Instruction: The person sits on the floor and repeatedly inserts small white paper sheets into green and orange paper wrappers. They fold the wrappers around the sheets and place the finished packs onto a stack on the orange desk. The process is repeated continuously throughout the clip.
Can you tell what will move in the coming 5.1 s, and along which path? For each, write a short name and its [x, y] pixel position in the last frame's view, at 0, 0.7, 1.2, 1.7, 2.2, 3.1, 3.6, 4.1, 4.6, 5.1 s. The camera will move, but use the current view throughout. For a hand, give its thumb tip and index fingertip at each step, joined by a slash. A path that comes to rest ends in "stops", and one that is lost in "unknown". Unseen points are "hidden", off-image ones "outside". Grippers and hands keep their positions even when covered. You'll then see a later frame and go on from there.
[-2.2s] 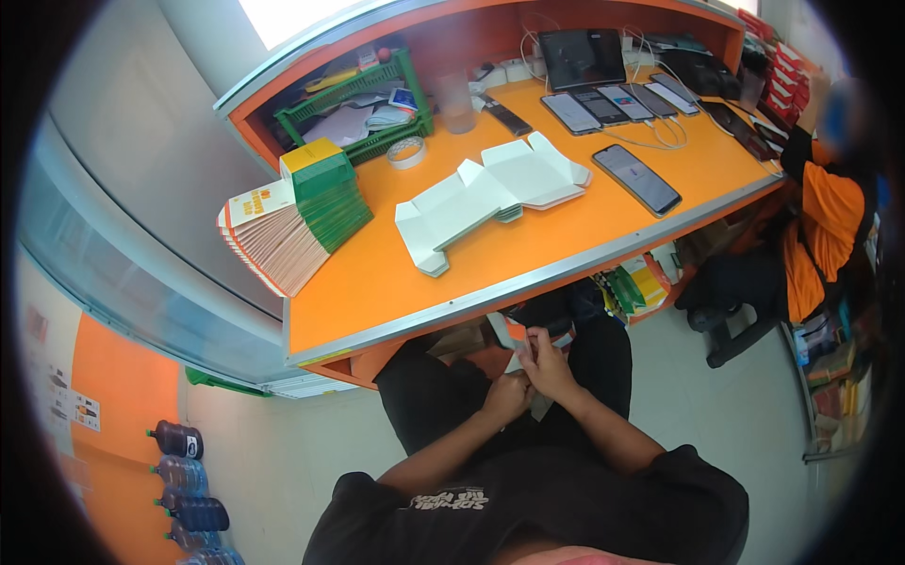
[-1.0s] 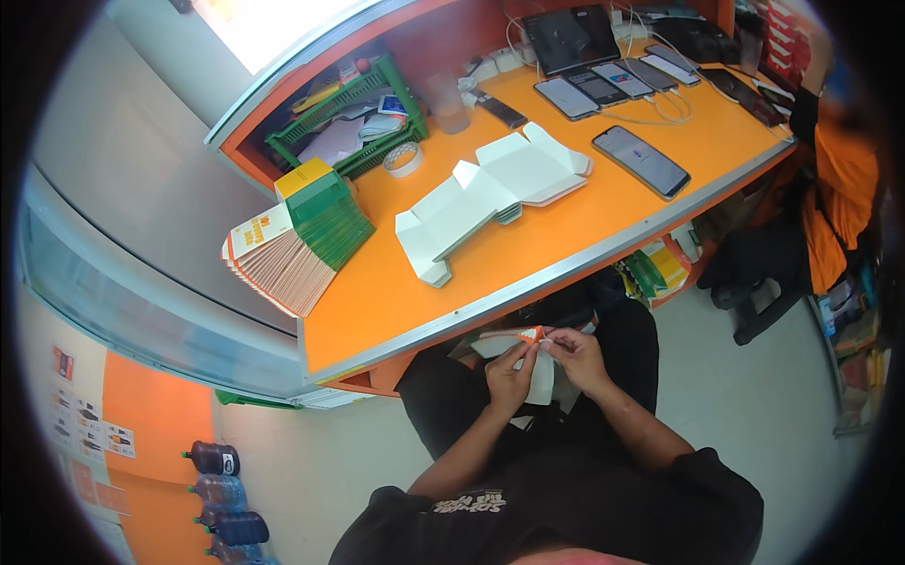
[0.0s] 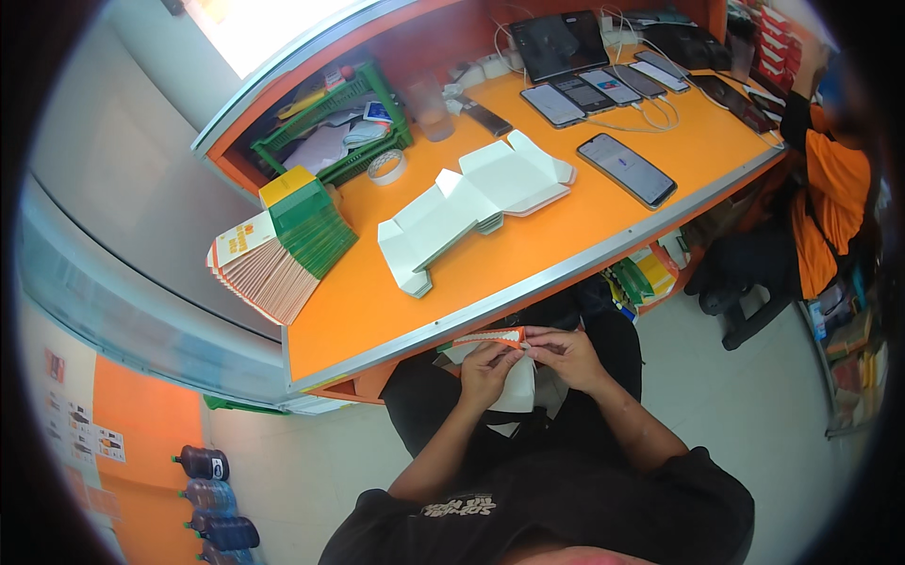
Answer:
green, yellow and orange paper food box: [512, 367] [516, 354] [542, 388] [518, 376] [529, 361] [523, 370] [517, 388] [514, 405] [521, 372] [522, 385]
left hand: [520, 351]/[518, 340] [543, 388]/[544, 366] [536, 382]/[530, 375] [486, 360]/[491, 361] [500, 376]/[503, 372] [494, 379]/[501, 377] [497, 382]/[500, 381] [496, 388]/[498, 391] [501, 375]/[507, 372] [498, 384]/[502, 383]
right hand: [530, 352]/[523, 338] [533, 329]/[537, 321] [522, 352]/[521, 339] [514, 368]/[514, 360] [515, 376]/[518, 371] [510, 379]/[515, 377] [511, 387]/[517, 382] [506, 394]/[513, 388] [518, 380]/[522, 375] [515, 393]/[521, 387]

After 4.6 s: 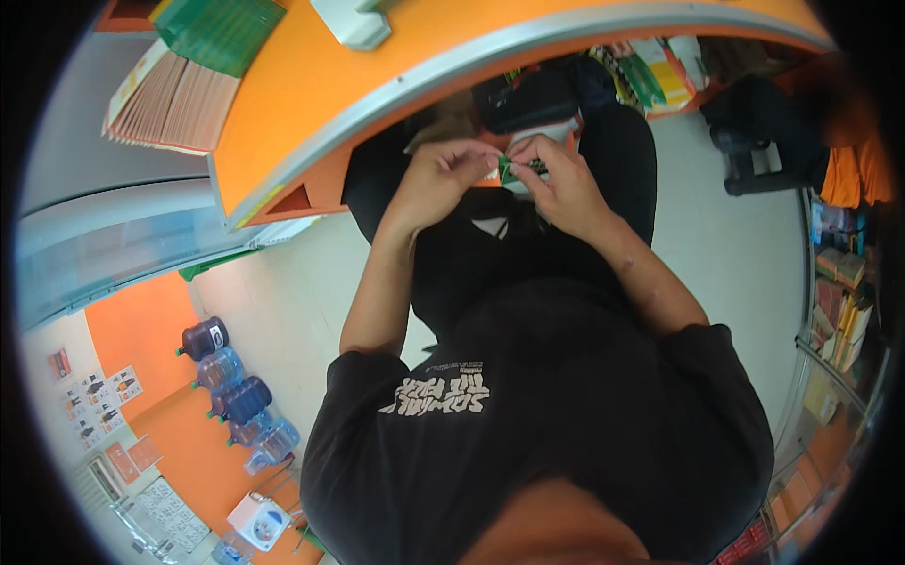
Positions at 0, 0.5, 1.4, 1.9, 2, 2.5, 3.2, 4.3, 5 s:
green, yellow and orange paper food box: [520, 158] [525, 172] [534, 217] [524, 180] [521, 185] [527, 196] [88, 72] [150, 65] [157, 66]
left hand: [493, 161]/[500, 158] [489, 173]/[494, 172] [494, 186]/[496, 182] [495, 149]/[491, 143] [499, 146]/[503, 148] [506, 140]/[524, 148] unknown
right hand: [516, 168]/[522, 161] [514, 186]/[522, 178] [503, 206]/[498, 208] [544, 128]/[543, 114] [552, 133]/[548, 130] [566, 115]/[576, 149] unknown

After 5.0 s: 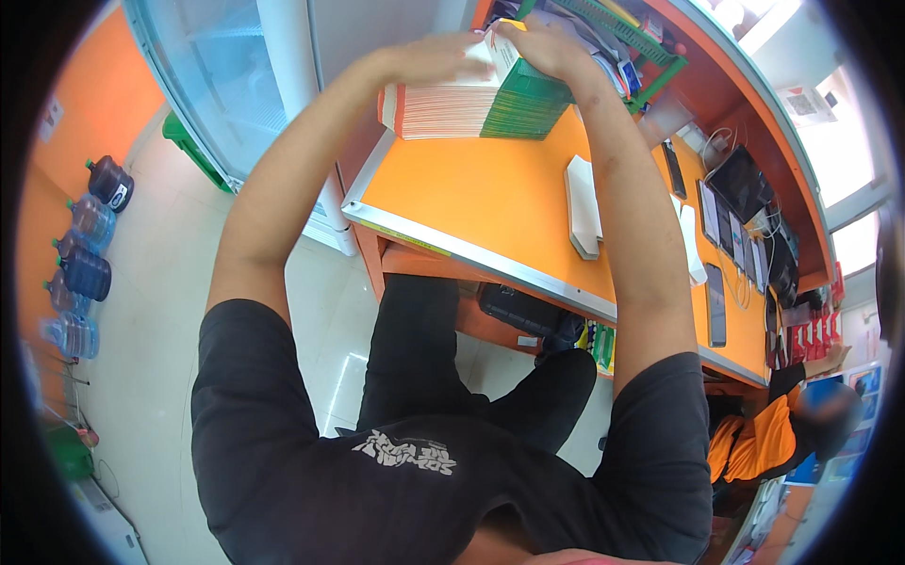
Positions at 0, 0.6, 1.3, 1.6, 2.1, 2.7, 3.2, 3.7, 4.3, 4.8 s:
green, yellow and orange paper food box: [495, 40] [490, 75] [526, 55] [547, 45] [547, 45] [547, 45] [547, 45] [547, 45] hidden hidden
green, yellow and orange paper food box: [585, 205] [585, 205] [619, 203] [622, 199] [623, 197] [662, 183] [743, 180] [546, 380] [508, 364] [501, 349]
left hand: [493, 65]/[483, 40] [479, 56]/[472, 38] [563, 109]/[560, 86] [627, 244]/[601, 201] [608, 222]/[589, 171] [666, 177]/[672, 158] [772, 199]/[775, 162] [563, 385]/[566, 371] [536, 362]/[535, 359] [508, 332]/[509, 323]
right hand: [498, 29]/[518, 22] [569, 0]/outside [633, 237]/[621, 223] [633, 217]/[621, 215] [654, 198]/[649, 187] [708, 211]/[708, 188] [794, 254]/[812, 238] [581, 403]/[587, 400] [541, 373]/[547, 368] [544, 357]/[566, 356]

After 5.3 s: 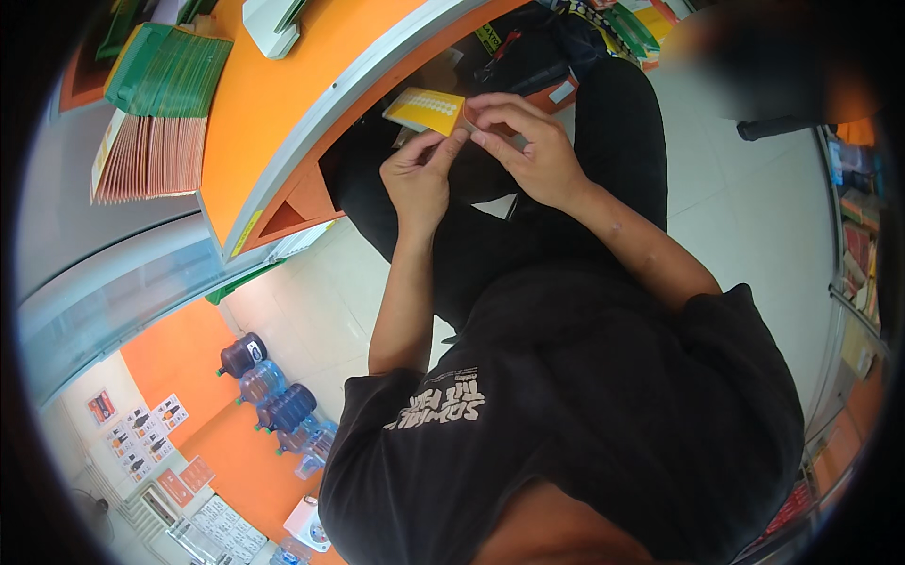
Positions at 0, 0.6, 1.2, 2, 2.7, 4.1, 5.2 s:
green, yellow and orange paper food box: [450, 119] [452, 119] [450, 120] [468, 126] [473, 138] [456, 144] [457, 167]
left hand: [457, 137]/[452, 135] [460, 138]/[458, 126] [470, 136]/[466, 124] [514, 148]/[500, 127] [486, 131]/[493, 123] [457, 116]/[467, 116] [476, 144]/[475, 131]
right hand: [481, 132]/[480, 118] [479, 134]/[480, 123] [479, 146]/[471, 125] [501, 110]/[501, 112] [502, 126]/[501, 120] [503, 143]/[496, 111] [502, 144]/[496, 125]

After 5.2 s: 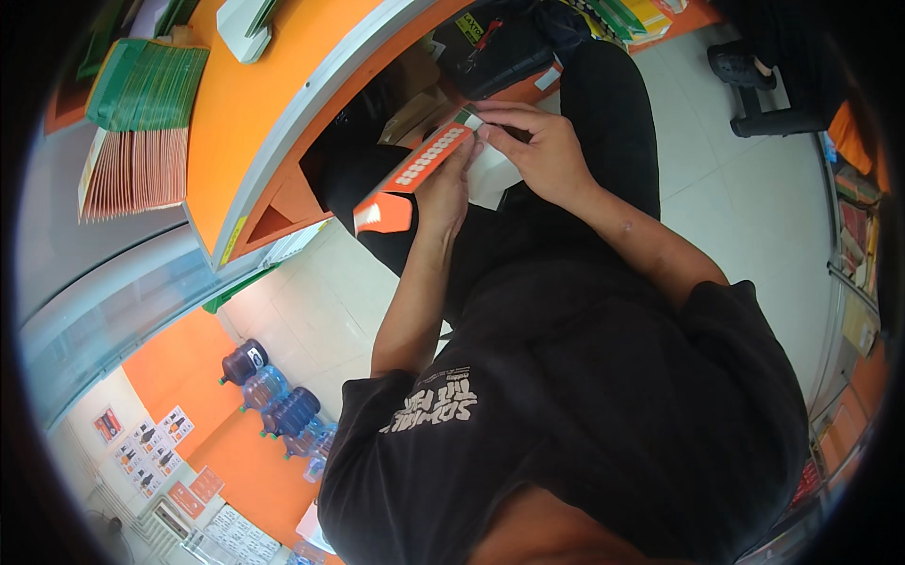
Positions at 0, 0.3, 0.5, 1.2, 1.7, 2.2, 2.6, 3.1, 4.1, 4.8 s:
green, yellow and orange paper food box: [441, 158] [434, 160] [436, 163] [448, 137] [455, 122] [516, 129] [503, 126] [493, 133] [437, 139] [517, 161]
left hand: [461, 134]/[458, 121] [466, 140]/[460, 123] [465, 141]/[458, 123] [461, 128]/[467, 116] [452, 108]/[461, 107] [507, 136]/[499, 110] [477, 93]/[479, 103] [492, 117]/[492, 113] [451, 110]/[453, 97] [499, 178]/[492, 146]
right hand: [487, 132]/[480, 114] [485, 134]/[481, 117] [483, 130]/[482, 119] [493, 125]/[491, 113] [486, 150]/[477, 146] [504, 113]/[512, 87] [522, 110]/[520, 90] [514, 108]/[508, 91] [468, 115]/[458, 102] [456, 107]/[446, 101]

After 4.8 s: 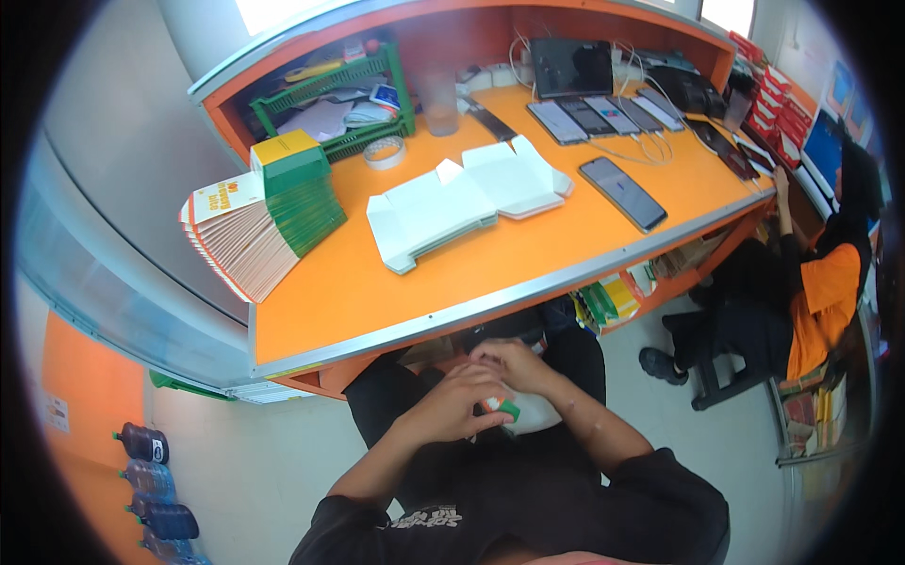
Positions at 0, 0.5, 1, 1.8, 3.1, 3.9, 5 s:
green, yellow and orange paper food box: [515, 407] [476, 392] [490, 380] [488, 388] [497, 419] [495, 390] [492, 392]
left hand: [506, 414]/[507, 394] [456, 365]/[453, 367] [468, 385]/[469, 382] [465, 397]/[468, 395] [472, 395]/[476, 395] [476, 346]/[477, 350] [451, 371]/[459, 366]
right hand: [481, 362]/[475, 355] [480, 377]/[482, 369] [482, 386]/[486, 382] [483, 398]/[485, 393] [481, 403]/[481, 396] [511, 332]/[516, 347] [556, 324]/[500, 323]

